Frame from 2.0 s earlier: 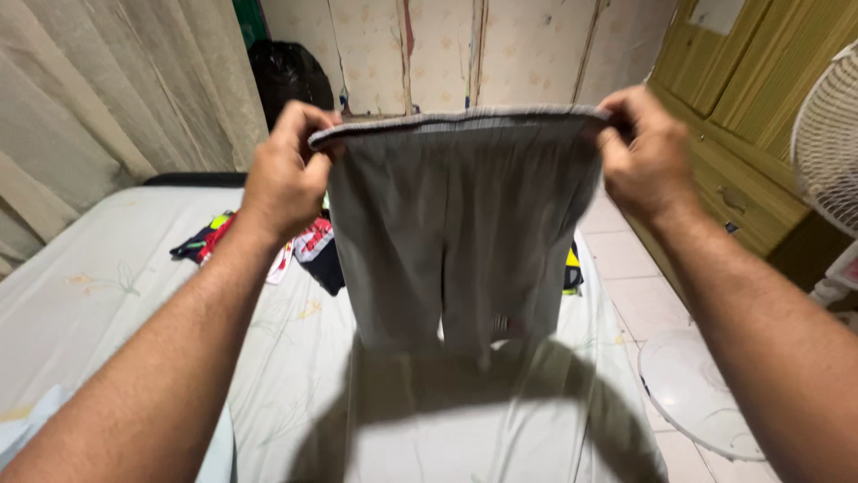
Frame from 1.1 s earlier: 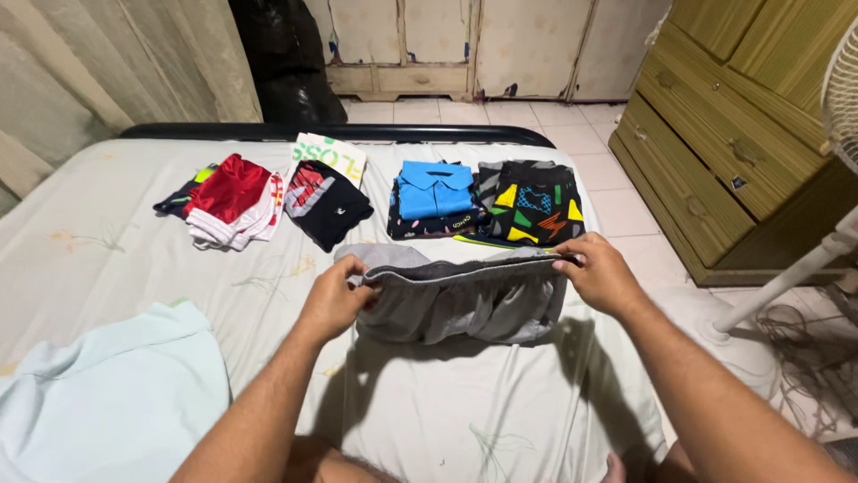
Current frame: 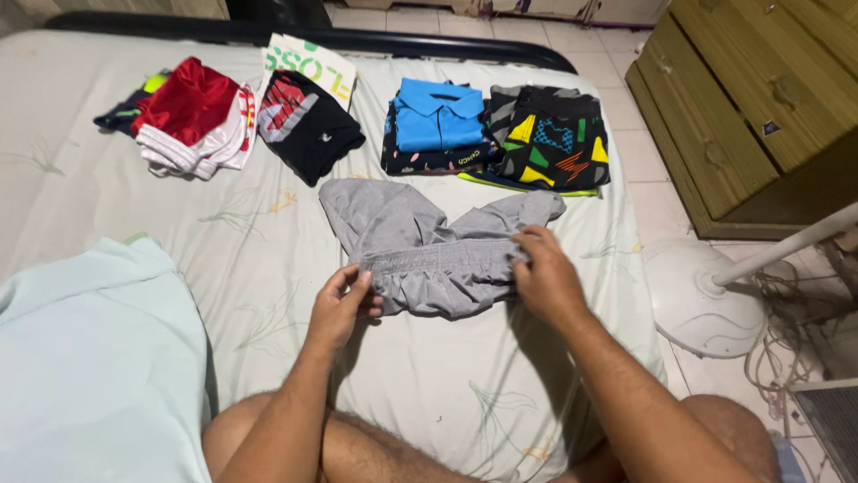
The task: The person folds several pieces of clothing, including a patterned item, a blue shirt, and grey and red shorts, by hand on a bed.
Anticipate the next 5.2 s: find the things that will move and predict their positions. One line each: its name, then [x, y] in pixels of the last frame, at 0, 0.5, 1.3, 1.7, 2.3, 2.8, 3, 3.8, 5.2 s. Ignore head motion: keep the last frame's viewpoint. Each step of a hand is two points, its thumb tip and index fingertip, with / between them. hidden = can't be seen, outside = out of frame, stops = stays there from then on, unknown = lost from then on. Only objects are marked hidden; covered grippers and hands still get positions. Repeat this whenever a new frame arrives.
grey shorts: [436, 251] [427, 249] [430, 250] [430, 252] [421, 248] [392, 220] [391, 228] [503, 278] [490, 283]
left hand: [367, 274]/[367, 267] [365, 279]/[360, 271] [367, 275]/[374, 275] [377, 278]/[370, 269] [366, 270]/[367, 257] [451, 258]/[451, 218] [467, 243]/[482, 222] [499, 236]/[497, 247] [497, 208]/[508, 202]
right hand: [515, 262]/[515, 237] [458, 270]/[456, 248] [480, 276]/[487, 253] [496, 287]/[505, 271] [460, 270]/[465, 258] [482, 206]/[477, 196] [501, 203]/[492, 199] [537, 237]/[516, 251] [539, 220]/[527, 205]

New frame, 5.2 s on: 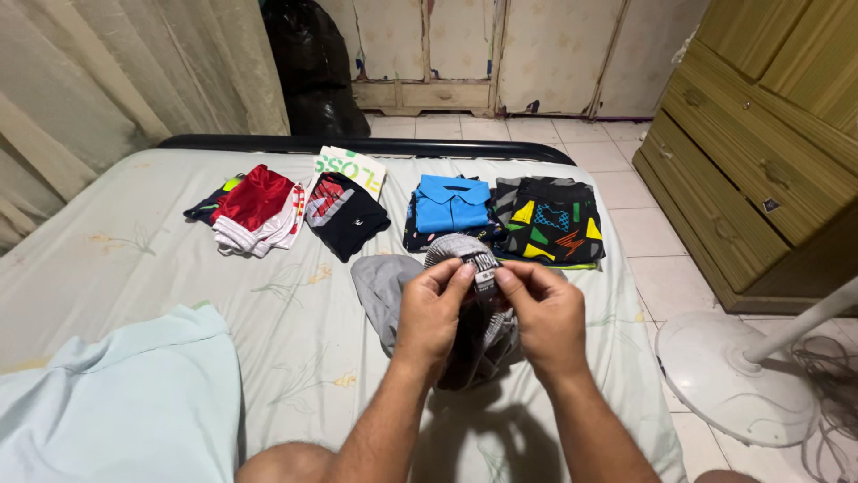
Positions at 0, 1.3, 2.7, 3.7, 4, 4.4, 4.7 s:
left hand: [471, 266]/[480, 262] [462, 267]/[468, 271] [467, 281]/[469, 278] [461, 274]/[438, 224] [469, 275]/[455, 235] [466, 274]/[469, 263] [456, 249]/[464, 236]
right hand: [501, 274]/[495, 265] [513, 248]/[505, 248] [492, 221]/[484, 212] [500, 215]/[495, 206] [500, 218]/[495, 210] [512, 215]/[508, 206] [484, 254]/[481, 221]

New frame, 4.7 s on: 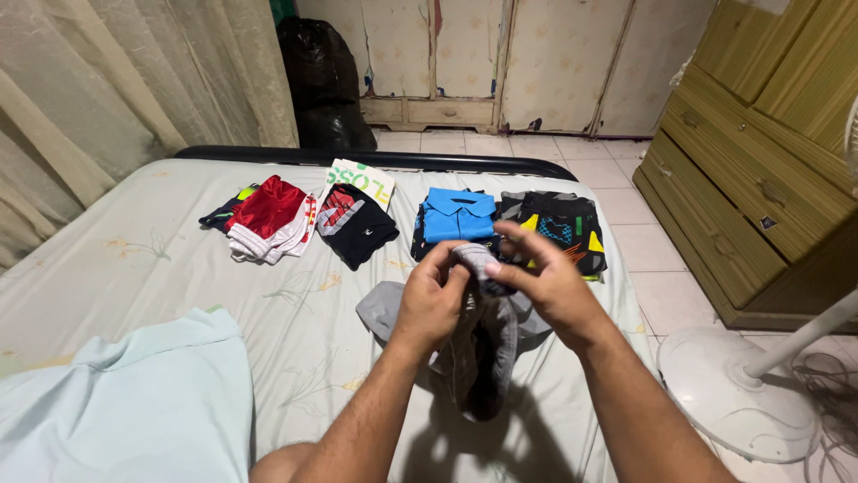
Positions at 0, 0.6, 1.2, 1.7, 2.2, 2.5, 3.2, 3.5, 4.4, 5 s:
grey shorts: [483, 335] [488, 340] [493, 343] [501, 338] [497, 343] [495, 341] [492, 347] [490, 341] [485, 343] [485, 314]
left hand: [468, 263]/[476, 252] [480, 263]/[481, 231] [476, 234]/[494, 249] [468, 232]/[490, 242] [467, 242]/[480, 248] [463, 233]/[472, 240] [483, 244]/[485, 245] [464, 248]/[470, 250] [464, 241]/[469, 244] [473, 276]/[467, 252]
right hand: [496, 268]/[492, 237] [529, 240]/[512, 226] [530, 235]/[509, 231] [523, 232]/[515, 244] [533, 231]/[519, 236] [532, 233]/[517, 240] [514, 243]/[499, 248] [517, 243]/[506, 250] [516, 245]/[503, 251] [503, 211]/[488, 198]

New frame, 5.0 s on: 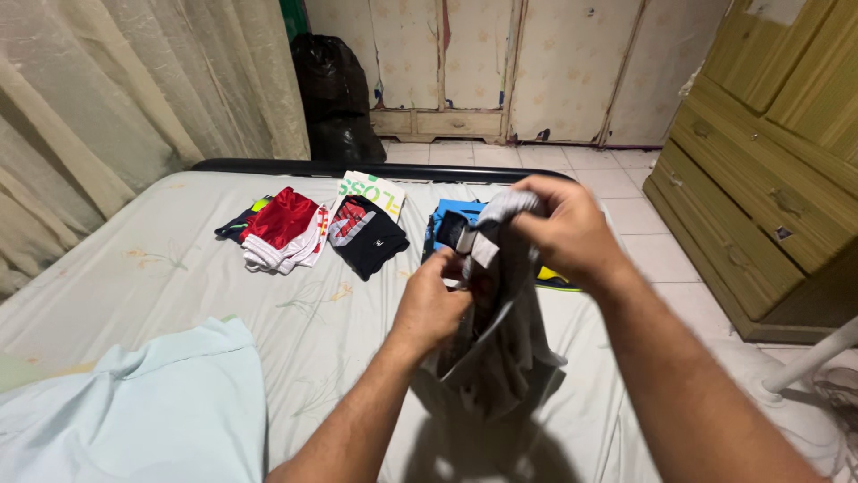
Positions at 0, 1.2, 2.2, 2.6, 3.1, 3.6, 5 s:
grey shorts: [493, 322] [491, 282] [475, 238] [482, 260] [473, 247] [466, 242] [451, 229]
left hand: [481, 284]/[475, 261] [342, 185]/[392, 186] [378, 125]/[369, 67] [368, 151]/[377, 132] [352, 155]/[358, 149] [376, 121]/[392, 116] [411, 126]/[434, 72]
right hand: [510, 221]/[496, 208] [657, 156]/[622, 151] [646, 121]/[647, 114] [628, 137]/[622, 120] [619, 148]/[623, 131] [622, 134]/[616, 122] [528, 194]/[529, 185]

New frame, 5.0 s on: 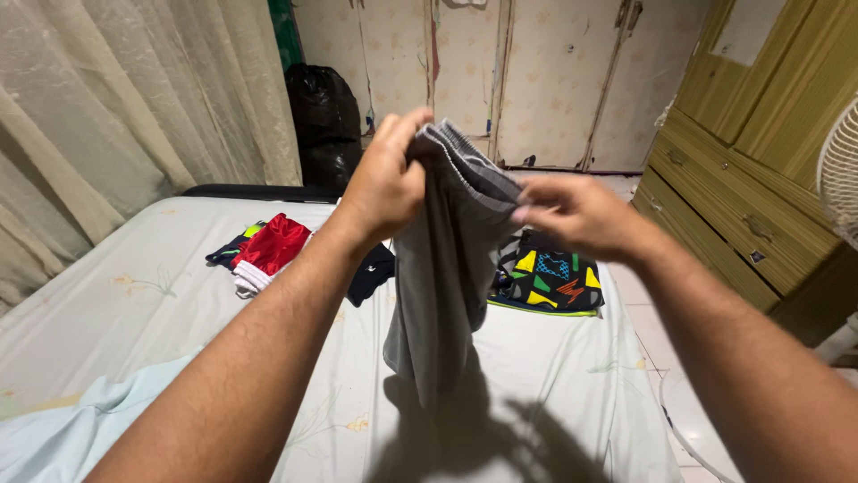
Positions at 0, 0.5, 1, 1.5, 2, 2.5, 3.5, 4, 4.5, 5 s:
grey shorts: [445, 255] [492, 276] [511, 308] [471, 262] [451, 259] [482, 267] [501, 300] [476, 334] [465, 348] [482, 349]
left hand: [410, 163]/[431, 118] [423, 194]/[423, 169] [513, 216]/[494, 147] [481, 151]/[491, 124] [369, 152]/[369, 135] [334, 193]/[337, 183] [352, 245]/[344, 235] [349, 282]/[350, 272] [372, 311]/[366, 304] [359, 293]/[366, 290]
right hand: [515, 223]/[516, 215] [546, 148]/[542, 143] [512, 174]/[512, 152] [501, 291]/[487, 259] [561, 321]/[549, 299] [639, 240]/[631, 230] [647, 241]/[643, 229] [620, 293]/[608, 280] [571, 304]/[572, 299] [607, 279]/[603, 272]

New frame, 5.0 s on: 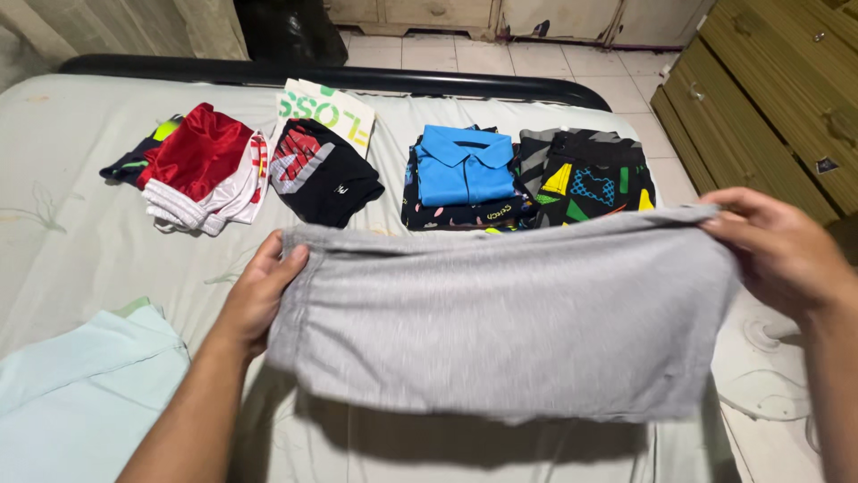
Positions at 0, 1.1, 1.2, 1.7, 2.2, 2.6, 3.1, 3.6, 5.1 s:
grey shorts: [499, 319] [458, 301] [458, 301] [458, 301] [458, 301] [457, 297] [458, 300] [453, 293] [454, 292]
left hand: [301, 251]/[314, 243] [392, 298]/[370, 265] [391, 299]/[372, 267] [417, 292]/[391, 254] [406, 282]/[389, 252] [453, 311]/[451, 275] [469, 344]/[456, 284] [464, 326]/[470, 295] [359, 268]/[329, 272]
right hand: [713, 223]/[702, 208] [541, 294]/[563, 264] [540, 294]/[561, 263] [474, 274]/[486, 239] [512, 282]/[532, 251] [570, 293]/[595, 291] [585, 295]/[611, 302] [578, 266]/[616, 247] [575, 299]/[602, 307]

